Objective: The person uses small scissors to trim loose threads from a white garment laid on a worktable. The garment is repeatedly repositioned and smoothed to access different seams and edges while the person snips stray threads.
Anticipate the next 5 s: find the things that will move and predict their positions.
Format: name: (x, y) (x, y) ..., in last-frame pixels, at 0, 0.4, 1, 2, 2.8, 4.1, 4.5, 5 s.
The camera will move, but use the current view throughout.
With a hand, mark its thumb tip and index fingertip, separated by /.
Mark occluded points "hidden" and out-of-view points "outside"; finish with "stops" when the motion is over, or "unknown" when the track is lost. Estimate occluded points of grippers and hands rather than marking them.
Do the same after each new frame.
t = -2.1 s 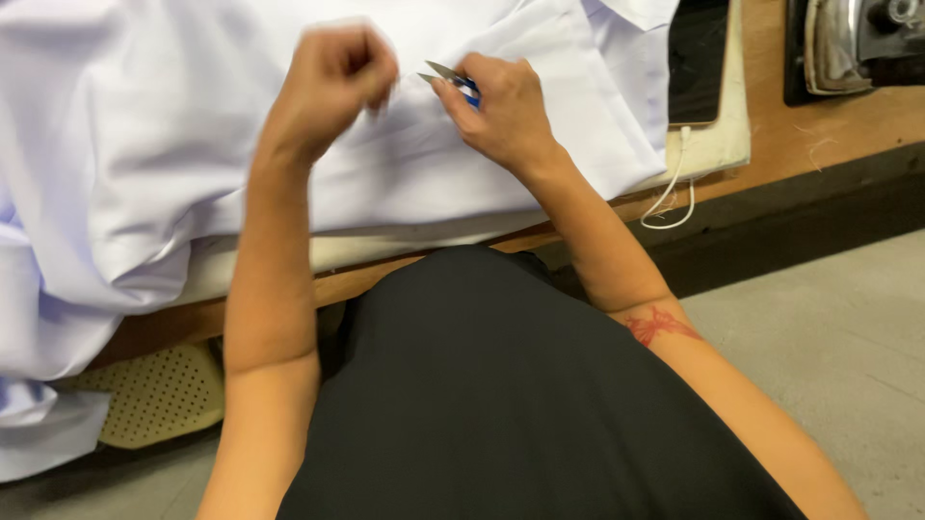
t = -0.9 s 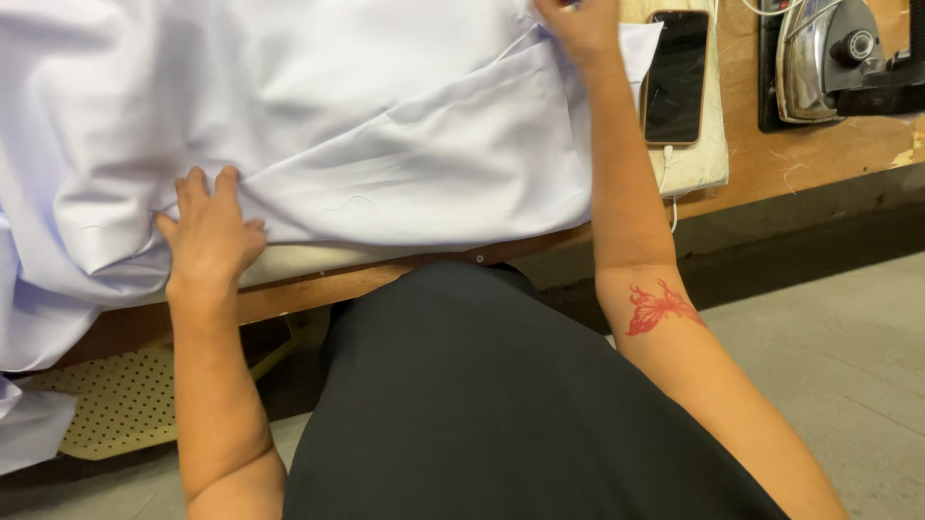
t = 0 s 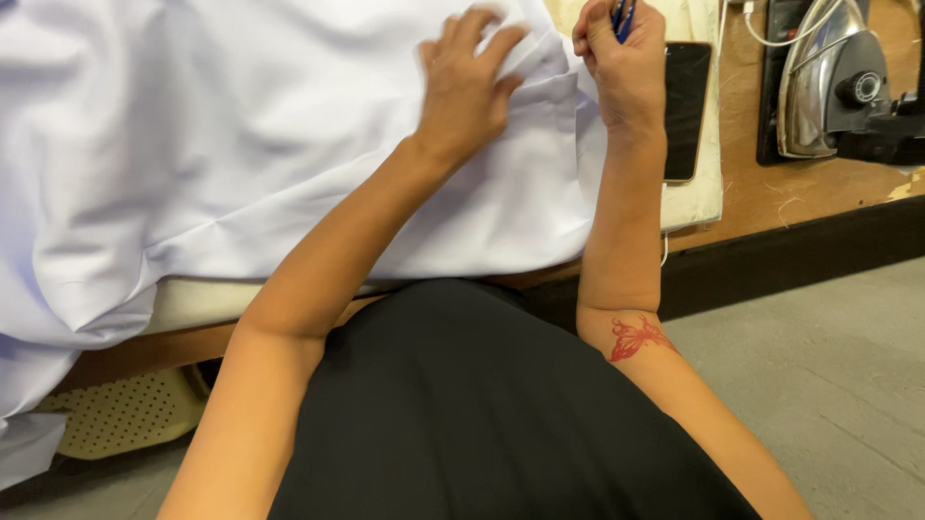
blue-handled thread snips: (623, 17) (620, 30) (474, 126) (483, 86) (468, 156) (632, 134) (510, 151) (509, 152)
white garment with pockets: (361, 137) (358, 148) (306, 175) (303, 188) (305, 181) (339, 183) (359, 188) (361, 173)
left hand: (519, 86)/(518, 31) (484, 87)/(497, 82) (420, 166)/(409, 163) (420, 158)/(426, 150) (395, 160)/(390, 119) (48, 286)/outside (392, 165)/(343, 97) (344, 128)/(343, 128)
right hand: outside/(587, 31) (580, 25)/(573, 60) (438, 141)/(448, 166) (446, 88)/(451, 106) (452, 148)/(464, 152) (624, 133)/(635, 135) (503, 162)/(520, 149) (814, 209)/(762, 218)

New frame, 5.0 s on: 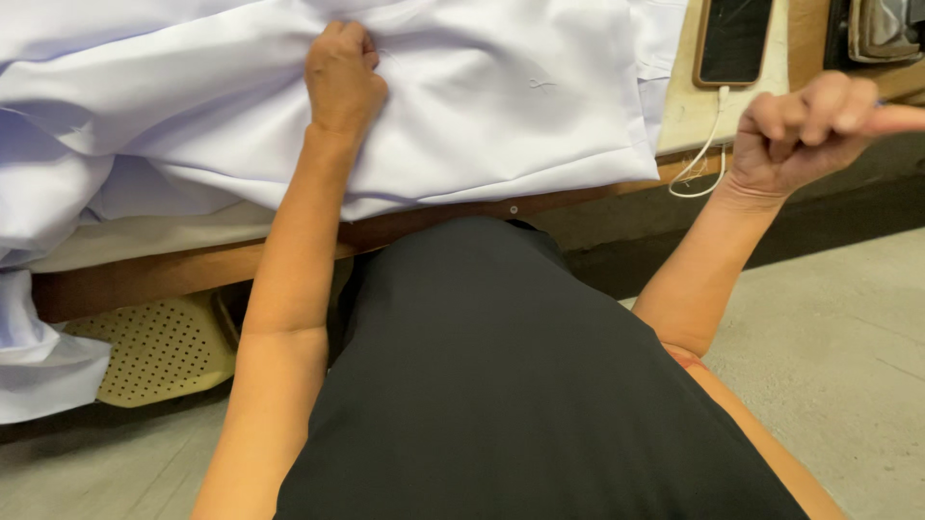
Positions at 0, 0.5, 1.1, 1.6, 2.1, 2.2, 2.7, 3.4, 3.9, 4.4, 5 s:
blue-handled thread snips: (537, 75) (536, 77) (442, 206) (539, 47) outside outside outside outside (349, 103) outside (482, 158)
white garment with pockets: (383, 101) (352, 106) (285, 112) (188, 86) (338, 60) (334, 58) (319, 11) (285, 118) (309, 111) (300, 135) (304, 124)
left hand: (367, 55)/(365, 52) (4, 281)/outside (82, 201)/outside outside unknown
right hand: (881, 102)/(819, 120) (539, 69)/(541, 67) (426, 232)/(412, 167) outside outside outside outside outside (332, 95)/(317, 95) (392, 3)/(377, 16) (479, 181)/(454, 146)

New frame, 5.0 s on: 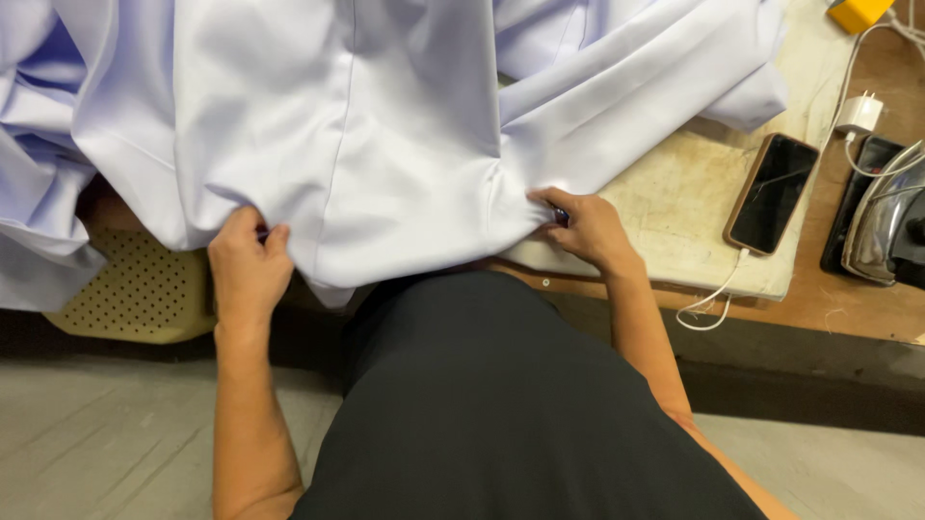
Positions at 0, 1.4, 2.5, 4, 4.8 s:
blue-handled thread snips: (556, 215) (595, 96) (555, 92) (430, 115) (503, 110)
white garment with pockets: (419, 130) (449, 70) (405, 36) (402, 57) (417, 55)
left hand: (287, 219)/(269, 223) (428, 65)/(443, 69) outside (351, 59)/(370, 64) (303, 20)/outside
right hand: (545, 234)/(535, 196) (561, 70)/(564, 77) (520, 77)/(529, 49) (404, 121)/(434, 119) (473, 119)/(496, 78)

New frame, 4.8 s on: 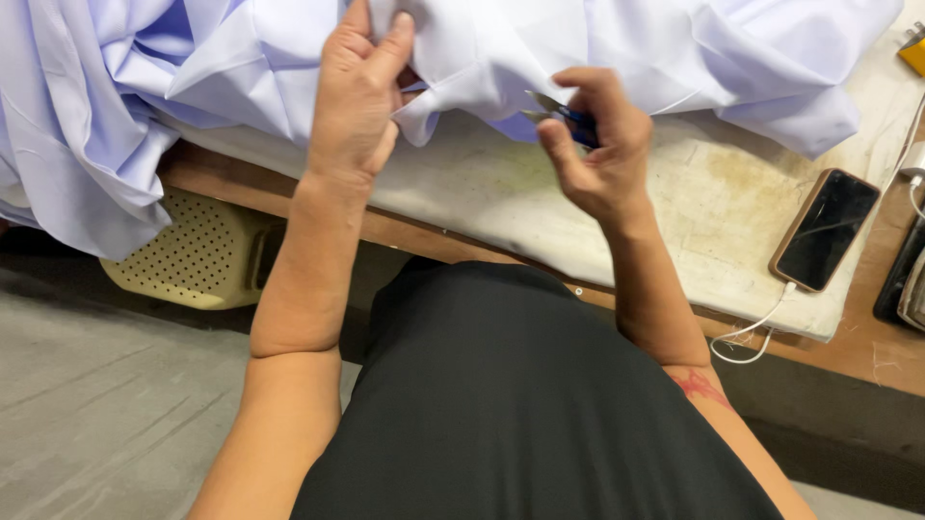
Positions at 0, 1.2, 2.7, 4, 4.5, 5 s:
blue-handled thread snips: (567, 117) (670, 84) (533, 113) (505, 91) (666, 78) (707, 148)
white garment with pockets: (499, 58) (511, 63) (554, 114) (572, 117) (529, 134) (547, 140)
left hand: (406, 14)/outside outside (492, 114)/(478, 74) (466, 65)/(466, 74) (383, 56)/(370, 42) (469, 171)/(501, 109)
right hand: (539, 121)/(564, 88) (659, 57)/(664, 55) (498, 119)/(512, 85) (491, 89)/(512, 90) (635, 71)/(673, 78) (680, 137)/(693, 146)

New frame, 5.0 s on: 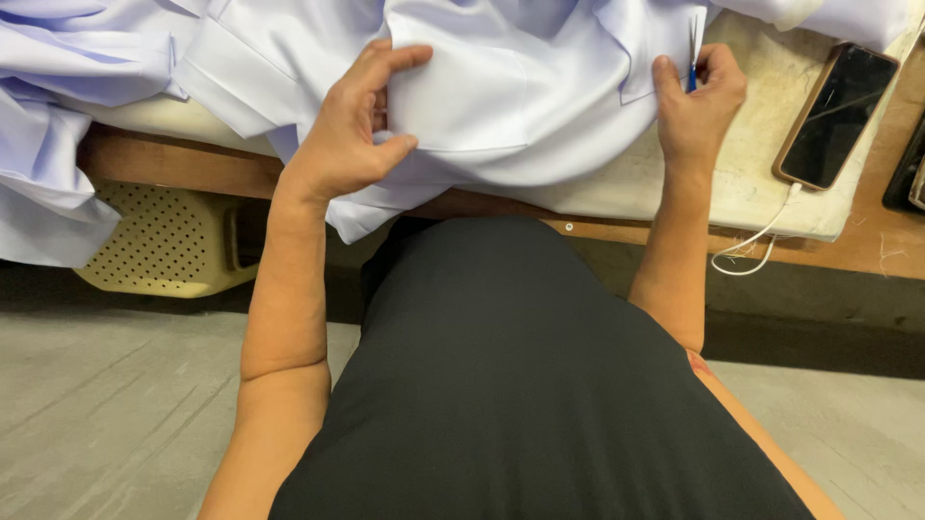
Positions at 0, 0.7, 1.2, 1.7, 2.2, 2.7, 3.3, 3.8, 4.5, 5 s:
blue-handled thread snips: (692, 65) (607, 110) (641, 129) (628, 138) (600, 159) (606, 159) (811, 109) hidden hidden hidden
white garment with pockets: (499, 87) (466, 100) (458, 107) (472, 97) (471, 88) (471, 88) (522, 63) (493, 32) (469, 49) outside
left hand: (407, 141)/(429, 62) (371, 96)/(396, 91) (521, 150)/(565, 129) (560, 144)/(553, 127) (576, 139)/(558, 123) (579, 132)/(558, 121) (494, 150)/(483, 81) (301, 32)/outside (310, 84)/outside outside
right hand: (659, 56)/(676, 65) (586, 96)/(587, 96) (621, 121)/(619, 116) (621, 135)/(618, 134) (585, 149)/(585, 159) (587, 147)/(591, 154) (772, 90)/(819, 83) unknown

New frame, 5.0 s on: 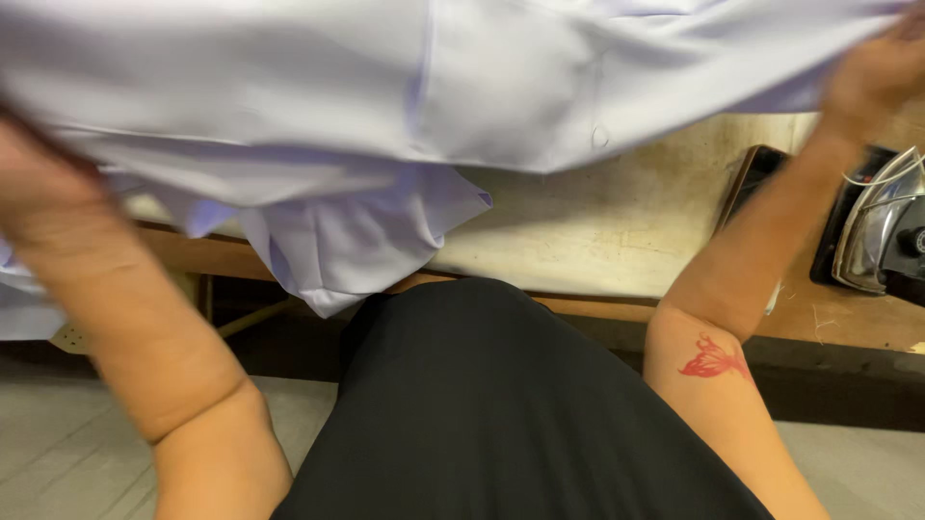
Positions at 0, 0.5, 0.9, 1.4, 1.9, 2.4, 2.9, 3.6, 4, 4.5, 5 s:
blue-handled thread snips: hidden hidden (596, 157) (610, 262) (527, 140) (505, 171) (486, 178) (550, 163) (520, 177) (516, 174) (621, 131)
white garment with pockets: (434, 94) (409, 111) (412, 116) (420, 159) (414, 167) (416, 169) (422, 172) (427, 166) (433, 168) (430, 168) (435, 154)
left hand: (114, 85)/(85, 62) (109, 108)/outside (272, 164)/(290, 155) (253, 248)/(262, 242) (448, 190)/(462, 184) (450, 168)/(449, 173) (453, 162)/(448, 169) (478, 168)/(482, 172) (483, 163)/(479, 165) (485, 170)/(483, 171) (534, 124)/(541, 122)

